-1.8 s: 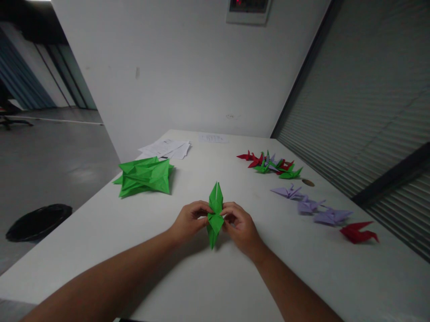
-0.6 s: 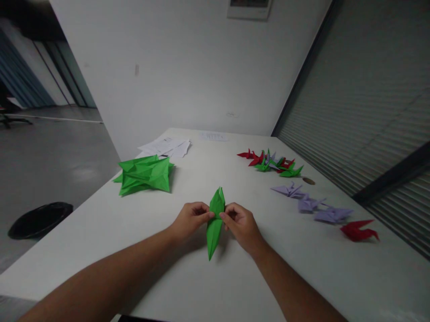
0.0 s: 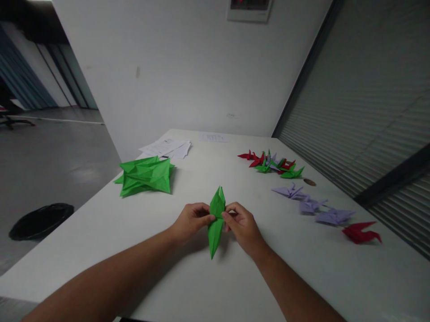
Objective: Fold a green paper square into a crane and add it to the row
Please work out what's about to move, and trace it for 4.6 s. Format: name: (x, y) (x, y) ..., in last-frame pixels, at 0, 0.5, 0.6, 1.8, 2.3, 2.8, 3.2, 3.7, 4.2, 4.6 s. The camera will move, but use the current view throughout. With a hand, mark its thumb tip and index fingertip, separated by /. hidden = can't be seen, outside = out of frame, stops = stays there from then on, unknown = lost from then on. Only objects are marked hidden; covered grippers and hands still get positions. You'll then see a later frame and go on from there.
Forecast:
partly folded green paper crane: (216, 221) (217, 215) (217, 215) (216, 217) (222, 206) (212, 207) (215, 213) (218, 218) (218, 219) (220, 215)
left hand: (217, 218)/(215, 216) (213, 215)/(216, 211) (212, 214)/(215, 210) (217, 219)/(215, 206) (212, 214)/(206, 200) (215, 211)/(212, 205) (215, 215)/(208, 202) (218, 219)/(211, 209) (220, 219)/(211, 215) (220, 221)/(219, 215)
right hand: (222, 212)/(225, 216) (221, 213)/(220, 211) (220, 214)/(220, 211) (219, 215)/(223, 205) (225, 209)/(227, 206) (217, 215)/(219, 207) (232, 204)/(227, 208) (216, 218)/(218, 219) (214, 219)/(218, 222) (216, 217)/(222, 218)

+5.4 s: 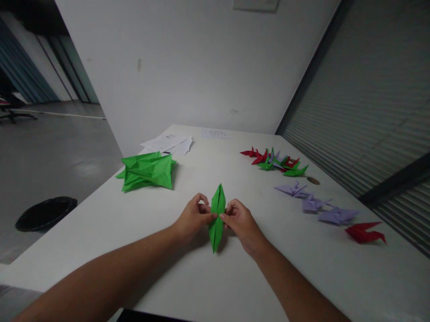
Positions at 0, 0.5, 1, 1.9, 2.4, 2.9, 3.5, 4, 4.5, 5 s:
left hand: (220, 215)/(210, 206) (217, 217)/(219, 209) (217, 222)/(220, 209) (217, 213)/(216, 208) (217, 212)/(214, 207) (217, 222)/(217, 212) (216, 213)/(216, 214) (218, 215)/(217, 208) (218, 218)/(211, 210) (218, 219)/(216, 215)
right hand: (219, 213)/(228, 214) (222, 211)/(226, 211) (224, 210)/(226, 210) (223, 219)/(220, 208) (220, 229)/(218, 209) (220, 222)/(220, 211) (220, 220)/(219, 214) (222, 216)/(220, 214) (221, 217)/(226, 213) (221, 217)/(223, 215)

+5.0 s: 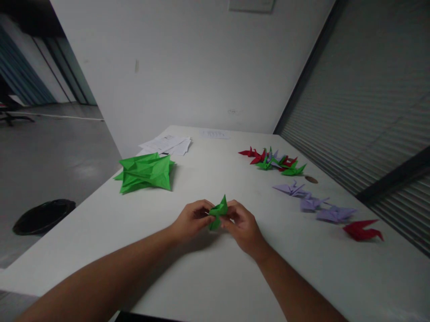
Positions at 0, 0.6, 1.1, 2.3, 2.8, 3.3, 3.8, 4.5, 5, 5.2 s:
left hand: (216, 219)/(214, 216) (218, 216)/(209, 211) (218, 220)/(212, 210) (216, 214)/(212, 211) (216, 212)/(212, 211) (216, 213)/(211, 210) (214, 213)/(214, 212) (217, 217)/(212, 212) (217, 217)/(211, 208) (216, 215)/(210, 206)
right hand: (219, 218)/(221, 216) (220, 219)/(224, 219) (218, 218)/(228, 213) (219, 212)/(222, 212) (219, 212)/(222, 211) (219, 213)/(222, 211) (222, 215)/(218, 213) (218, 217)/(219, 214) (218, 217)/(223, 211) (219, 215)/(227, 210)

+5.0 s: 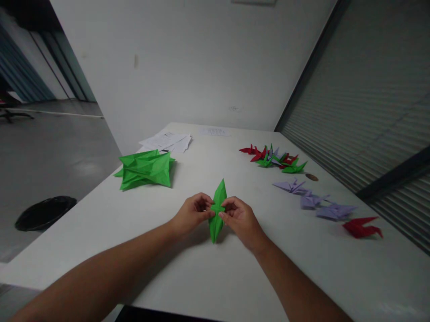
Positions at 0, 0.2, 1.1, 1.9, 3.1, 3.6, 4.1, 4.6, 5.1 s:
partly folded green paper crane: (218, 211) (217, 208) (216, 212) (217, 211) (219, 197) (218, 199) (218, 202) stops
left hand: (218, 214)/(211, 205) (217, 212)/(210, 202) (213, 206)/(212, 203) (216, 210)/(212, 209) (214, 213)/(214, 209) (217, 213)/(208, 212) stops

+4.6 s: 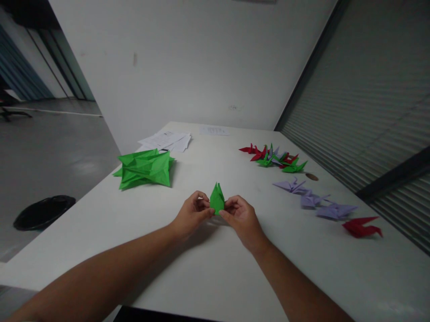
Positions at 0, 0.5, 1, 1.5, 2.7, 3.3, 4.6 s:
left hand: (218, 211)/(208, 204) (219, 212)/(214, 211) (219, 217)/(217, 212) (218, 218)/(218, 211) (219, 215)/(214, 209) (216, 212)/(207, 210) (211, 211)/(211, 206)
right hand: (219, 211)/(226, 207) (216, 217)/(219, 212) (217, 217)/(220, 213) (220, 216)/(220, 214) (216, 213)/(223, 205) (215, 212)/(217, 212) (218, 211)/(222, 202)

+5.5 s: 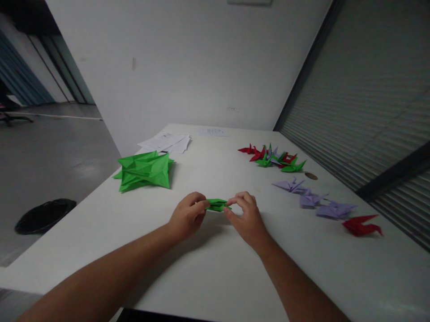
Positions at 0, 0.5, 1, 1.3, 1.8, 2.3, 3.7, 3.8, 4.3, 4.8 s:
partly folded green paper crane: (216, 205) (215, 207) (214, 211) (215, 211) (213, 214) (212, 217) (211, 218) stops
left hand: (203, 209)/(211, 208) (203, 208)/(208, 207) (206, 208)/(213, 208) (209, 208)/(211, 205) (207, 204)/(206, 199) (210, 207)/(210, 203) (217, 218)/(206, 205) (217, 219)/(208, 206) (216, 221)/(209, 210) (216, 222)/(209, 210)
right hand: (226, 207)/(226, 206) (227, 208)/(228, 211) (226, 212)/(225, 215) (226, 217)/(221, 211) (225, 232)/(215, 218) (221, 229)/(214, 223) (220, 224)/(218, 221) (219, 224)/(218, 222) (218, 223)/(220, 223) (219, 225)/(220, 226)

